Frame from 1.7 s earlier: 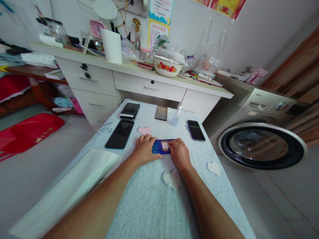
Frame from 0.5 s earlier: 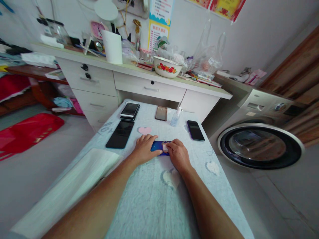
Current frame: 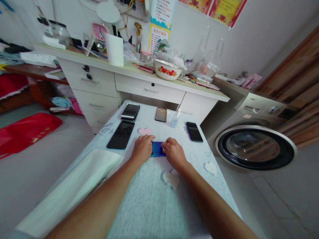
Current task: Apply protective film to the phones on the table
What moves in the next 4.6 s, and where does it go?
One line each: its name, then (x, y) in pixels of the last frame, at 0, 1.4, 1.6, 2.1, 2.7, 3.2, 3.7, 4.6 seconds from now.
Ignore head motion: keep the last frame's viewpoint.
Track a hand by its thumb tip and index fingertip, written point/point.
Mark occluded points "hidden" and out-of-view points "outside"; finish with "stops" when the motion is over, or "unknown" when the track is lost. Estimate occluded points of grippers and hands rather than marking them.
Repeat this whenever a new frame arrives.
left hand: (150, 143)/(155, 138) (147, 137)/(151, 134) (146, 134)/(149, 132) stops
right hand: (164, 147)/(162, 149) (162, 143)/(160, 145) (164, 143)/(161, 145) (157, 144)/(154, 146) (153, 148)/(147, 150) (151, 145)/(147, 146) (151, 149)/(147, 151) (163, 145)/(159, 146)

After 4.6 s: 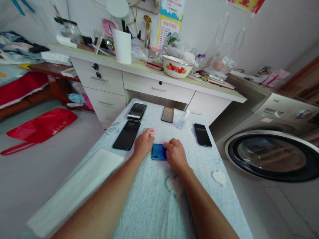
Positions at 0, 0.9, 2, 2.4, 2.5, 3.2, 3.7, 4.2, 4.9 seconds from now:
left hand: (151, 136)/(154, 132) (151, 136)/(155, 132) (159, 160)/(159, 144) (157, 163)/(159, 145) (157, 163)/(160, 146) (157, 161)/(160, 145) (156, 162)/(158, 144) (153, 160)/(155, 145) (152, 160)/(155, 141)
right hand: (168, 148)/(164, 149) (164, 147)/(160, 148) (169, 149)/(164, 150) (171, 155)/(164, 159) (171, 156)/(164, 159) (163, 149)/(159, 151) (167, 150)/(161, 150) (166, 146)/(163, 146) (157, 147)/(152, 149)

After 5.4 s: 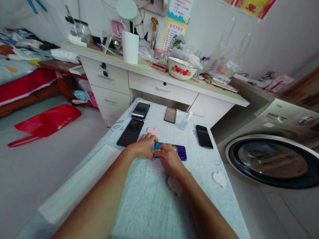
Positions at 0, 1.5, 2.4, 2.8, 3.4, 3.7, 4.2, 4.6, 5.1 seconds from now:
right hand: (160, 154)/(153, 158) (165, 156)/(157, 158) (163, 153)/(157, 155) (159, 154)/(153, 157) (170, 156)/(165, 160) (171, 154)/(166, 155) (165, 154)/(160, 155) (170, 151)/(165, 151) (174, 148)/(170, 146)

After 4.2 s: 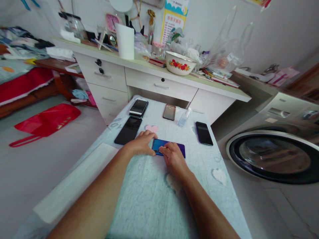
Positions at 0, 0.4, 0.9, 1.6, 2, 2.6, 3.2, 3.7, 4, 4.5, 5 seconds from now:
right hand: (163, 151)/(159, 153) (169, 149)/(164, 148) (173, 145)/(168, 144) (166, 142)/(163, 143) (166, 142)/(163, 143) (181, 144)/(177, 146) (185, 147)/(181, 147) (184, 152)/(181, 155) (185, 153)/(181, 154) (186, 145)/(182, 145) (178, 145)/(172, 144)

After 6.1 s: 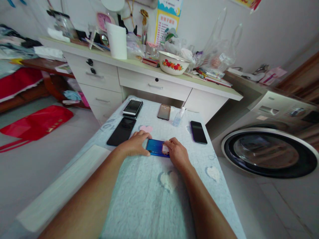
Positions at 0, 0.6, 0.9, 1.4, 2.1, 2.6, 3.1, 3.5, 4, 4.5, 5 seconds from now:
right hand: (168, 146)/(163, 146) (172, 155)/(164, 157) (172, 148)/(166, 149) (167, 148)/(162, 150) (171, 156)/(164, 158) (175, 149)/(168, 149) (169, 144)/(165, 145) (164, 143)/(161, 143) (157, 140)/(154, 142) (166, 143)/(163, 144) (177, 144)/(174, 146)

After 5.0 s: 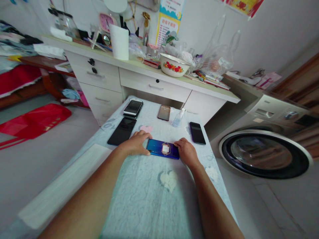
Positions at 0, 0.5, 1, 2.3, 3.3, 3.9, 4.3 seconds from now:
right hand: (177, 144)/(173, 146) (176, 144)/(173, 146) (166, 143)/(164, 145) (153, 141)/(149, 142) (151, 149)/(146, 152) (158, 144)/(153, 146) (157, 142)/(154, 144)

